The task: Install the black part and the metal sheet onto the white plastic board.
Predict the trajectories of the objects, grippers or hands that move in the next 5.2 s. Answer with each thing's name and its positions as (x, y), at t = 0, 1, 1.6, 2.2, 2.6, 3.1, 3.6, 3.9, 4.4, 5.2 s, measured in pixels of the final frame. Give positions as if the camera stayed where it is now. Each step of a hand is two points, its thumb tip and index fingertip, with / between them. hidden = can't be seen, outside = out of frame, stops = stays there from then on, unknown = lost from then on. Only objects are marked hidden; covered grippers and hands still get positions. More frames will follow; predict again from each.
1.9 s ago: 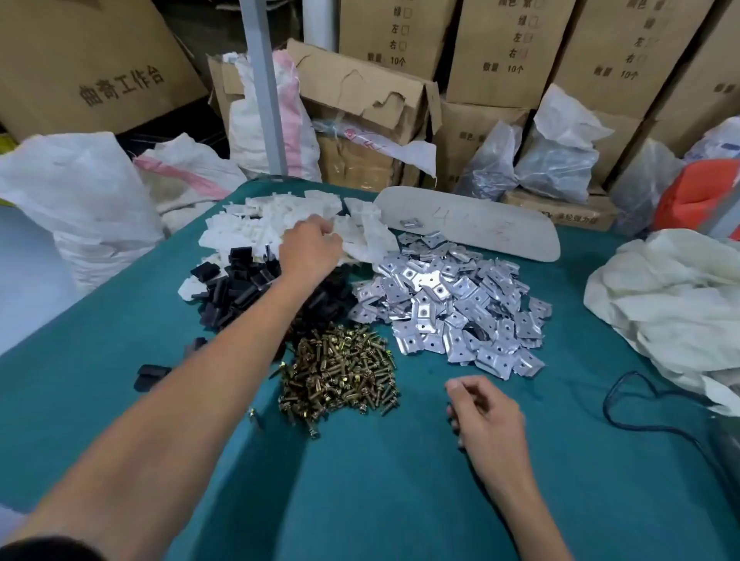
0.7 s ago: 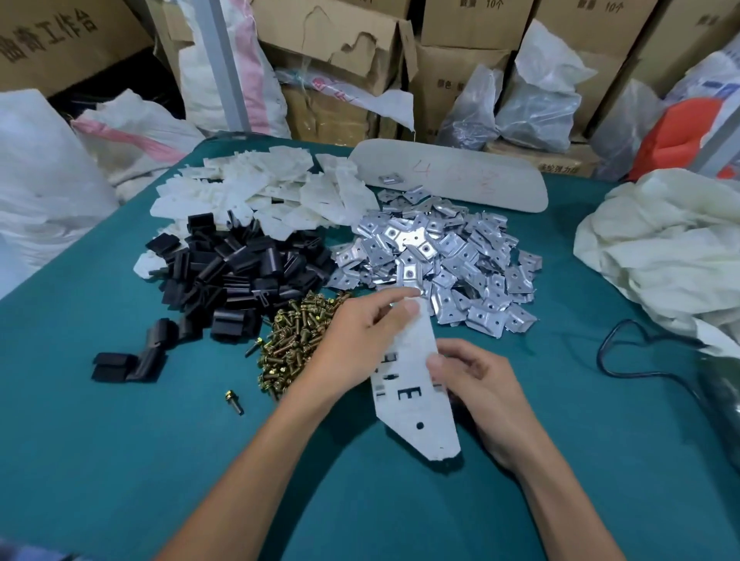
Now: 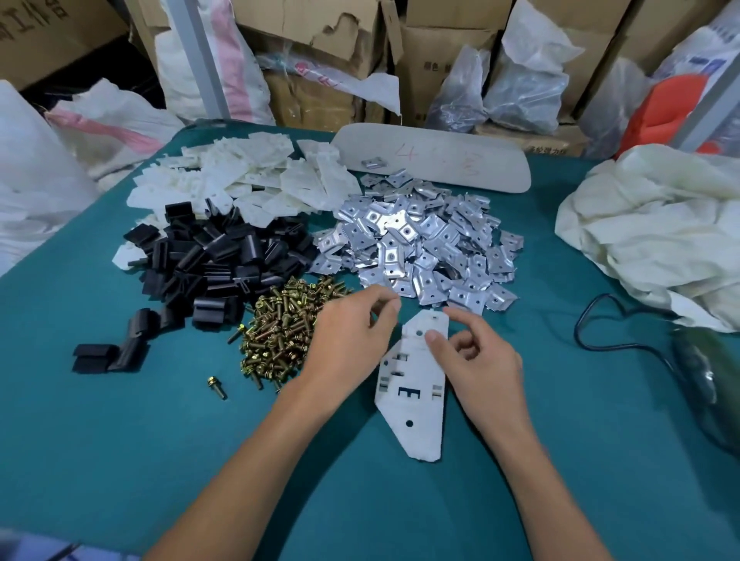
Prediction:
white plastic board: (415, 384) (411, 389) (411, 389) (411, 389) (422, 382) (436, 363) (433, 367) (434, 363) (428, 375) (428, 375)
black plastic clip: hidden (288, 230) (401, 292) (441, 323) (475, 314) (461, 317) (445, 320) (450, 318) (439, 327) hidden
left hand: (393, 299)/(398, 304) (288, 223)/(292, 229) (399, 310)/(413, 273) (435, 313)/(441, 294) (449, 357)/(429, 316) (434, 331)/(434, 289) (444, 325)/(443, 284) (430, 317)/(422, 285) (262, 271)/(283, 255) (410, 317)/(426, 312)
right hand: (431, 330)/(440, 311) (440, 331)/(434, 332) (452, 321)/(440, 327) (447, 324)/(441, 292) (486, 312)/(474, 291) (466, 316)/(452, 302) (454, 316)/(453, 305) (460, 317)/(458, 304) (449, 324)/(448, 307) (446, 319)/(447, 302)

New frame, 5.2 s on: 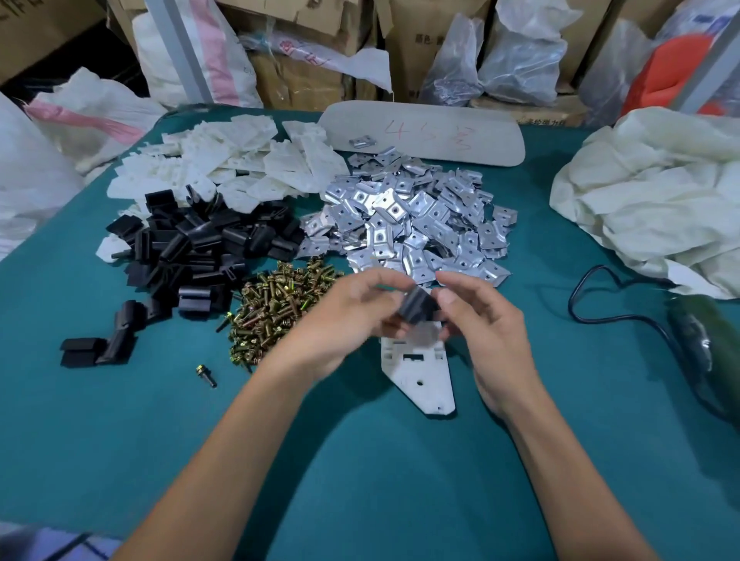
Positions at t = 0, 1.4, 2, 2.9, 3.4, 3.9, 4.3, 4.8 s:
white plastic board: (417, 359) (404, 305) (405, 311) (397, 312) (395, 314) (395, 317) (439, 374) (456, 397)
black plastic clip: hidden (409, 258) (408, 264) (402, 266) (400, 268) (402, 272) (452, 326) (480, 346)
black plastic clip: (417, 305) (448, 336) (437, 347) (422, 353) (422, 352) (420, 354) (466, 416) (487, 439)
left hand: (397, 297)/(414, 292) (401, 293)/(387, 264) (406, 295)/(387, 267) (399, 297)/(380, 267) (401, 299)/(382, 268) (401, 299)/(382, 269) (442, 346)/(421, 330) (456, 277)/(445, 252)
right hand: (435, 298)/(434, 281) (454, 315)/(443, 308) (441, 324)/(441, 319) (426, 331)/(432, 322) (427, 328)/(432, 319) (427, 329)/(432, 321) (488, 294)/(478, 343) (511, 289)/(488, 322)

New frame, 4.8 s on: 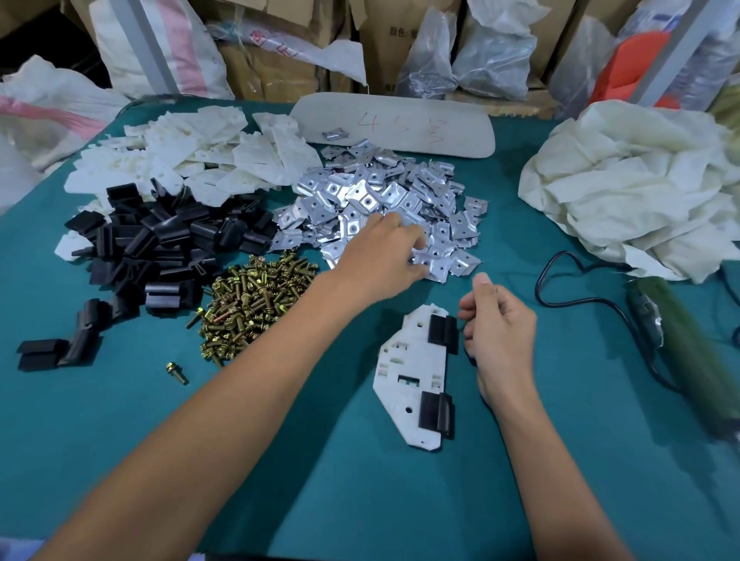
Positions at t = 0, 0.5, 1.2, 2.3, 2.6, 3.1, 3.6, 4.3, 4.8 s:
white plastic board: (414, 376) (414, 376) (414, 376) (414, 376) (414, 376) (414, 376) (414, 376) (407, 345) (399, 344)
black plastic clip: (443, 332) (443, 332) (443, 332) (443, 332) (443, 332) (443, 332) (443, 332) (450, 304) (440, 303)
black plastic clip: (436, 413) (436, 413) (436, 413) (436, 413) (436, 413) (436, 413) (436, 413) (418, 388) (411, 389)
silver metal plate: hidden (422, 281) (411, 291) (416, 322) (412, 320) (406, 320) (405, 320) (423, 296) (414, 298)
left hand: (429, 266)/(418, 242) (400, 277)/(411, 261) (417, 301)/(413, 272) (431, 335)/(425, 297) (422, 333)/(418, 296) (413, 337)/(405, 302) (412, 334)/(403, 304) (417, 315)/(412, 299) (404, 301)/(406, 326)
right hand: (480, 275)/(460, 308) (448, 302)/(450, 309) (452, 321)/(456, 302) (439, 322)/(433, 315) (435, 321)/(432, 315) (429, 321)/(427, 316) (430, 321)/(424, 315) (438, 305)/(444, 292) (434, 301)/(437, 289)

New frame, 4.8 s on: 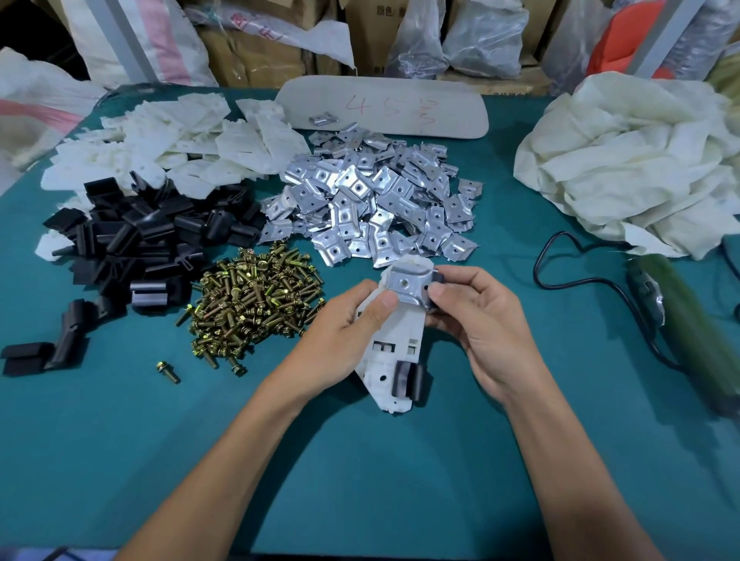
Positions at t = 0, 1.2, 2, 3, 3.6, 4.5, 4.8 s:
white plastic board: (393, 335) (414, 349) (414, 349) (414, 349) (414, 349) (407, 266) (395, 271)
black plastic clip: (435, 290) (425, 301) (425, 301) (425, 301) (425, 301) (443, 213) (433, 221)
black plastic clip: (408, 381) (434, 377) (434, 377) (434, 377) (434, 377) (443, 301) (432, 306)
silver metal plate: (409, 286) (401, 297) (401, 297) (401, 297) (401, 297) (416, 209) (407, 216)
silver metal plate: hidden (337, 243) (350, 274) (415, 373) (413, 375) (415, 301) (409, 306)
left hand: (398, 290)/(401, 315) (360, 263)/(332, 229) (348, 285)/(351, 263) (418, 388)/(403, 358) (428, 395)/(411, 357) (395, 306)/(364, 238) (399, 323)/(381, 260)
right hand: (430, 288)/(433, 276) (430, 286)/(436, 268) (435, 288)/(435, 273) (439, 366)/(431, 364) (437, 364)/(432, 364) (432, 301)/(450, 282) (427, 306)/(436, 289)

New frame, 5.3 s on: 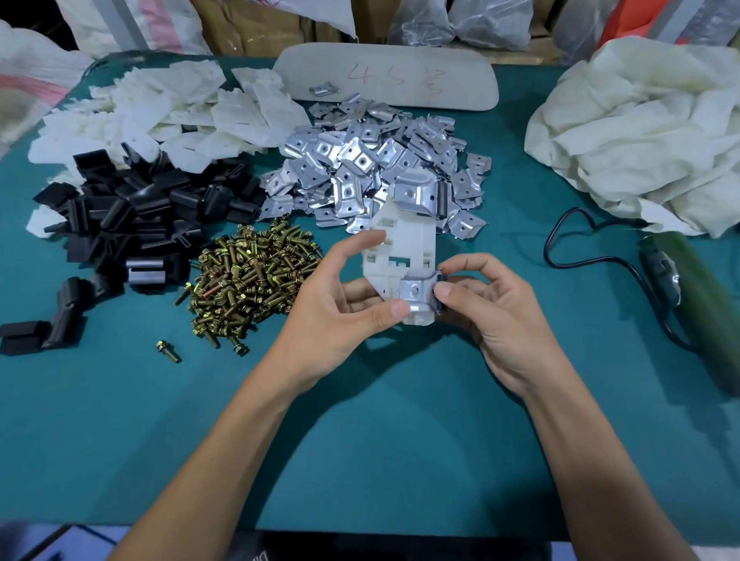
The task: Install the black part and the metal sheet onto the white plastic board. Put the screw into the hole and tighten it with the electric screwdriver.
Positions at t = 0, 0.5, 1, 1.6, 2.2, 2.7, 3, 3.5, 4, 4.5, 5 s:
white plastic board: (404, 249) (401, 253) (399, 259) (387, 264) (382, 261) (394, 267) (435, 266) (415, 348) (405, 344) stops
black plastic clip: (442, 197) (437, 202) (433, 214) (420, 216) (411, 216) (419, 227) (394, 290) (356, 375) stops
black plastic clip: (441, 290) (439, 294) (435, 295) (426, 288) (423, 287) (442, 286) (478, 279) (457, 378) stops
silver metal plate: (415, 192) (410, 198) (407, 210) (394, 216) (386, 217) (393, 223) hidden hidden hidden hidden hidden
silver metal plate: (417, 293) (415, 296) (408, 295) (393, 289) (391, 289) (410, 284) hidden hidden hidden hidden hidden
brass screw: hidden hidden hidden hidden hidden hidden hidden hidden hidden (412, 272) (447, 280)
left hand: (406, 307)/(385, 236) (400, 310)/(381, 244) (392, 306)/(382, 251) (360, 278)/(378, 262) (357, 276)/(375, 262) (344, 274)/(364, 257) (380, 269)/(377, 238) (415, 298)/(415, 311) (304, 265)/(293, 271) (397, 244)/(406, 261) (319, 264)/(327, 252)
right hand: (435, 291)/(442, 273) (431, 292)/(439, 275) (429, 294)/(435, 279) (422, 319)/(418, 261) (422, 314)/(416, 265) (445, 310)/(430, 265) (509, 272)/(459, 274) (492, 256)/(468, 261) (474, 267)/(458, 266) (460, 288)/(447, 270) (450, 290)/(454, 276)

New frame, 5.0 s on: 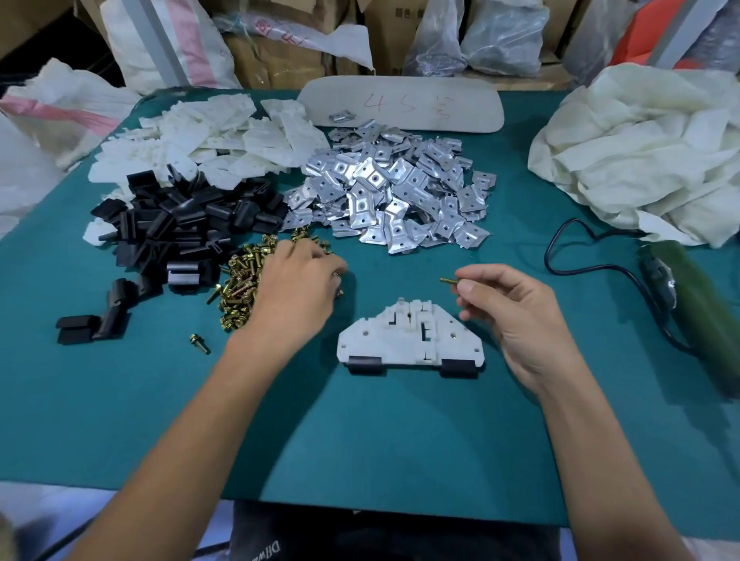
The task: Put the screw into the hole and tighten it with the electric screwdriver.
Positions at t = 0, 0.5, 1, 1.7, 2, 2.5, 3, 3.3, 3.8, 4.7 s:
brass screw: (450, 281) (460, 331) (455, 332) (452, 334) (451, 335) (453, 334) (453, 335) (453, 335) (456, 328) (456, 328)
green electric screwdriver: (695, 305) (695, 305) (695, 305) (695, 305) (695, 305) (695, 305) (695, 305) (695, 305) (695, 305) (697, 322)
left hand: (335, 268)/(342, 259) (332, 280)/(327, 268) (333, 281)/(326, 283) (364, 322)/(373, 300) (363, 325)/(374, 307) (364, 335)/(381, 322) (361, 337)/(380, 319) (375, 338)/(366, 331) (375, 354)/(381, 310) (450, 359)/(428, 282)
right hand: (453, 290)/(456, 277) (467, 330)/(463, 325) (458, 338)/(452, 330) (440, 334)/(450, 323) (453, 323)/(455, 318) (460, 323)/(455, 322) (461, 323)/(456, 323) (462, 322)/(457, 323) (458, 330)/(459, 313) (642, 332)/(695, 343)

